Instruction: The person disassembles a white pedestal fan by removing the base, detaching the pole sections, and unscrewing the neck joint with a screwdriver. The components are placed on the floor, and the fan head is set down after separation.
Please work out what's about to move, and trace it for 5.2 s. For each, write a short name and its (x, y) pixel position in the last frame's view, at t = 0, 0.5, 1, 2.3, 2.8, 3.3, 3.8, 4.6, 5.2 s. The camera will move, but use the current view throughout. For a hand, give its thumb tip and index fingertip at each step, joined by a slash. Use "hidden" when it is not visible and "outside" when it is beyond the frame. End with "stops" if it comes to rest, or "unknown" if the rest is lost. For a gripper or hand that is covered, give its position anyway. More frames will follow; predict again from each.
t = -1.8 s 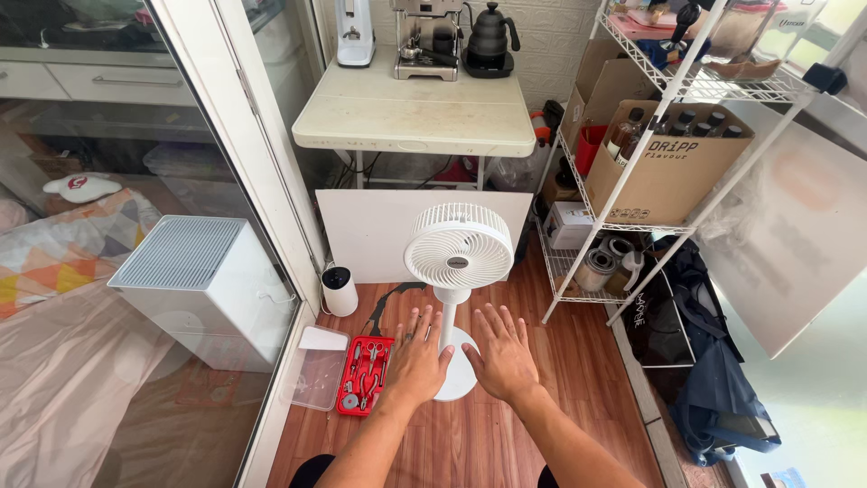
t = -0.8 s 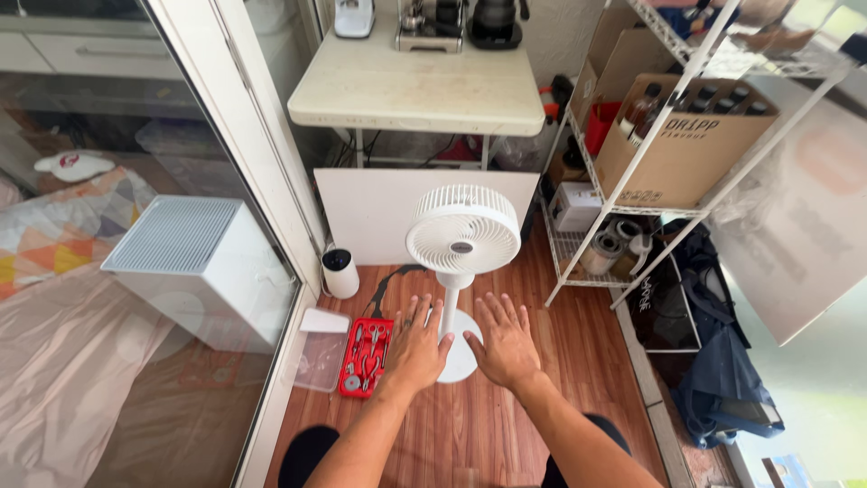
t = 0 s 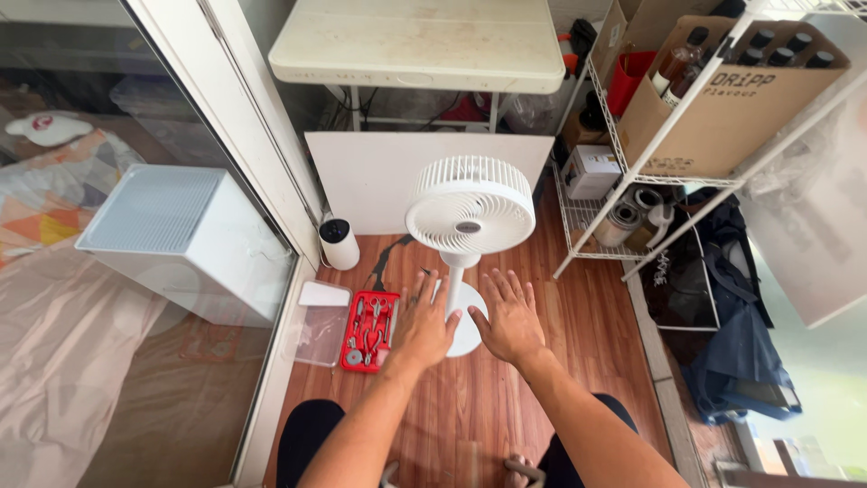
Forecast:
white fan head with upper pole: (469, 213) (469, 213) (465, 205) outside outside outside outside outside outside
round white fan base: (458, 320) (458, 320) (457, 315) (470, 258) (461, 225) (458, 249) (483, 240) (481, 266) (479, 262)
white lower pole section: (451, 301) (451, 301) hidden (483, 154) (479, 120) (481, 150) (492, 135) (492, 168) (493, 166)
left hand: (459, 312)/(443, 278) (458, 285)/(439, 255) (453, 274)/(435, 243) (511, 139)/(491, 108) (528, 53)/(505, 39) (524, 122)/(511, 140) (523, 113)/(512, 129) (520, 143)/(509, 165) (522, 139)/(512, 160)
right hand: (472, 309)/(489, 276) (460, 288)/(494, 258) (445, 258)/(453, 242) (564, 107)/(597, 71) (554, 204)/(549, 196) (550, 229)/(544, 216) (556, 286)/(573, 270) (586, 297)/(555, 287) (579, 304)/(562, 297)

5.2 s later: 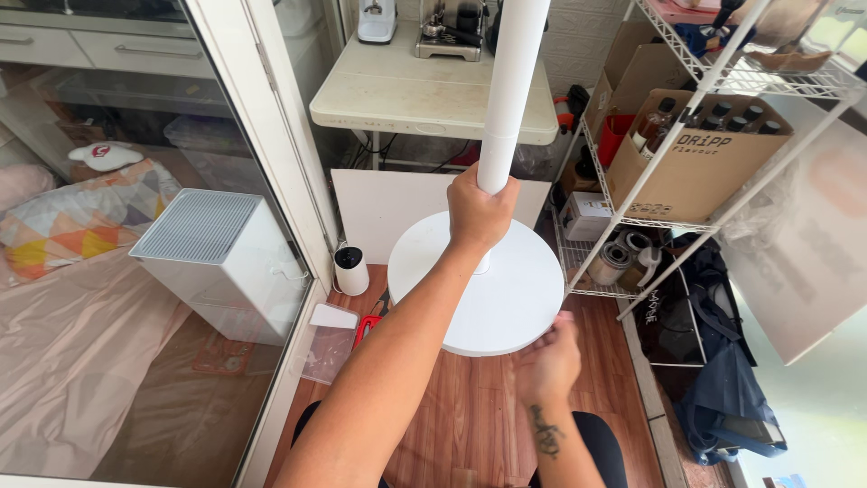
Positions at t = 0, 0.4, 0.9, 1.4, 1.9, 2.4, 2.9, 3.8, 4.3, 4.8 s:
white fan head with upper pole: (518, 61) (521, 59) (525, 57) (532, 62) (523, 59) (503, 59) (516, 66) (540, 73) (530, 74) (526, 73)
left hand: (512, 179)/(504, 194) (514, 180)/(505, 197) (516, 181)/(508, 196) (519, 186)/(510, 202) (516, 185)/(508, 202) (506, 187)/(497, 202) (515, 176)/(507, 190) (531, 181)/(523, 193) (525, 179)/(518, 194) (519, 184)/(513, 199)
right hand: (560, 316)/(546, 310) (544, 334)/(512, 329) (526, 340)/(504, 351) (515, 346)/(497, 358) (504, 354)/(481, 353) (476, 350)/(466, 358) (500, 337)/(486, 348) (525, 332)/(519, 324) (502, 343)/(500, 331) (497, 345)/(490, 337)

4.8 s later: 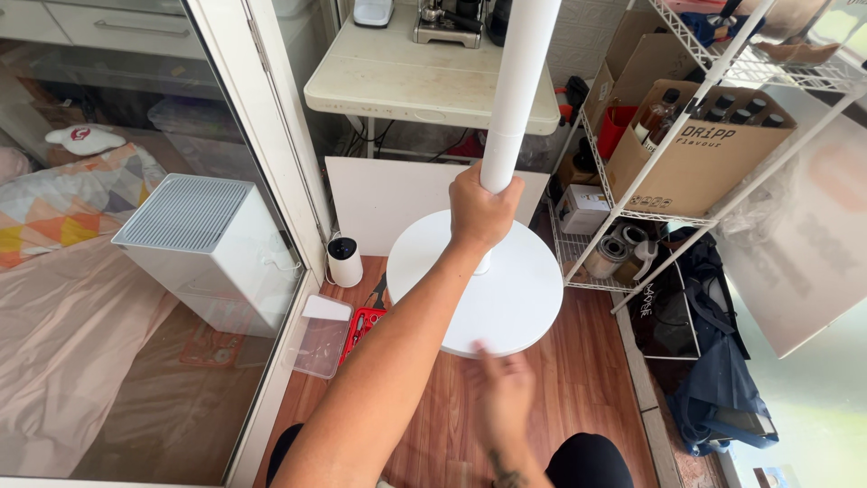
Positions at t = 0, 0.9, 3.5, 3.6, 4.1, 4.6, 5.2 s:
white fan head with upper pole: (526, 61) (525, 61) hidden (484, 176) (506, 96) (532, 65) (520, 76)
round white fan base: (477, 283) (475, 286) (447, 338) stops
white lower pole section: (492, 199) (489, 203) hidden (474, 195) (483, 215) (496, 242) (482, 258)
right hand: (491, 342)/(484, 333) (506, 342)/(495, 332) (473, 321)/(471, 323) (483, 286)/(476, 282) (504, 127)/(503, 87) (490, 128)/(493, 122) (459, 243)/(470, 238)

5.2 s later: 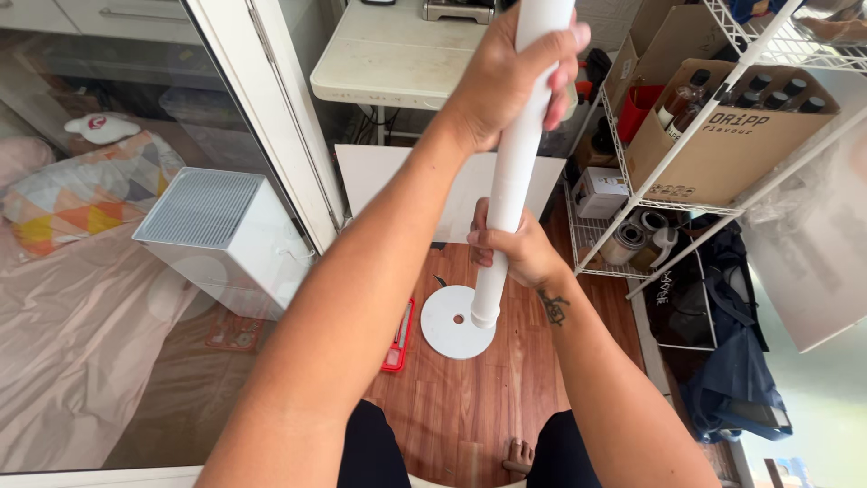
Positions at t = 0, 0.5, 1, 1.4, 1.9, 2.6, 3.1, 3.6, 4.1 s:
white fan head with upper pole: (539, 54) (536, 58) (542, 55) (541, 52) (546, 62) outside outside outside outside
white lower pole section: (496, 255) (497, 255) (489, 254) (494, 262) (489, 263) (474, 292) (474, 285) (475, 278) (471, 286)
left hand: (579, 33)/(566, 52) (574, 46)/(560, 51) (569, 68)/(560, 68) (572, 68)/(562, 64) (572, 82)/(561, 84) (534, 149)/(525, 149) (540, 155)/(530, 156) (538, 152)/(527, 157) (528, 163)/(521, 163)
right hand: (472, 237)/(483, 231) (476, 219)/(482, 224) (493, 217)/(500, 196) (515, 211)/(495, 195) (492, 216)/(498, 196) (475, 255)/(470, 241) (478, 246)/(478, 234) (471, 243)/(481, 229) (468, 248)/(477, 240)

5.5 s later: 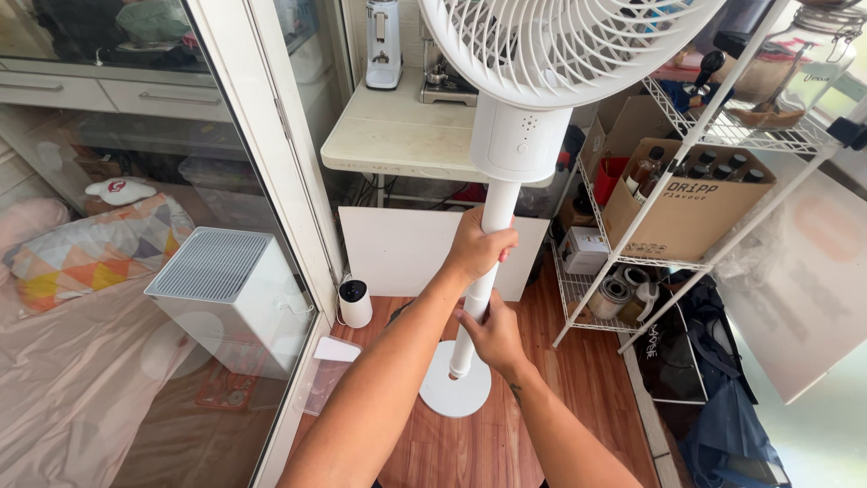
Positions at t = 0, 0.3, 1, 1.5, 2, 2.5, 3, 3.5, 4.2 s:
white fan head with upper pole: (535, 88) (544, 85) (546, 81) (555, 83) (539, 76) (533, 89) (515, 161) (495, 210) (487, 233)
white lower pole section: (465, 343) (475, 346) (478, 354) (479, 355) (484, 356) (487, 351) (506, 352) (505, 383) (493, 388)
left hand: (516, 236)/(509, 236) (524, 237)/(518, 237) (528, 236)/(519, 239) (530, 237)/(522, 240) (528, 235)/(521, 234) (522, 238)/(516, 238) (516, 250)/(509, 252) (497, 261)/(492, 259) (492, 256)/(488, 255)
right hand: (458, 314)/(471, 302) (467, 310)/(475, 299) (472, 306)/(492, 300) (474, 304)/(494, 294) (472, 305)/(494, 294) (473, 320)/(483, 306) (526, 368)/(540, 374) (512, 423)/(514, 430) (495, 436)/(507, 434)

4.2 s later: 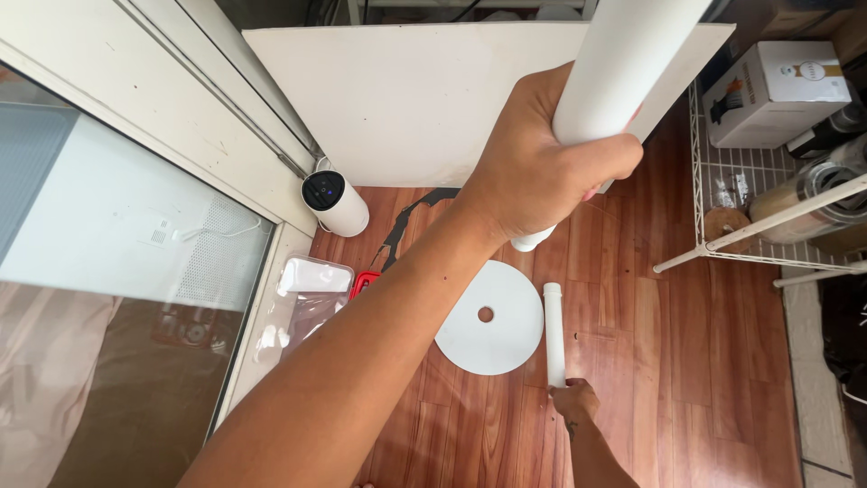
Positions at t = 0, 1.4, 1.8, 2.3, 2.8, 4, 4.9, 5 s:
white fan head with upper pole: (620, 68) hidden hidden hidden hidden (271, 130) (346, 198) (351, 199)
left hand: (624, 154)/(614, 152) (830, 273)/(830, 262) unknown
right hand: (549, 389)/(566, 385) outside/(743, 62) unknown

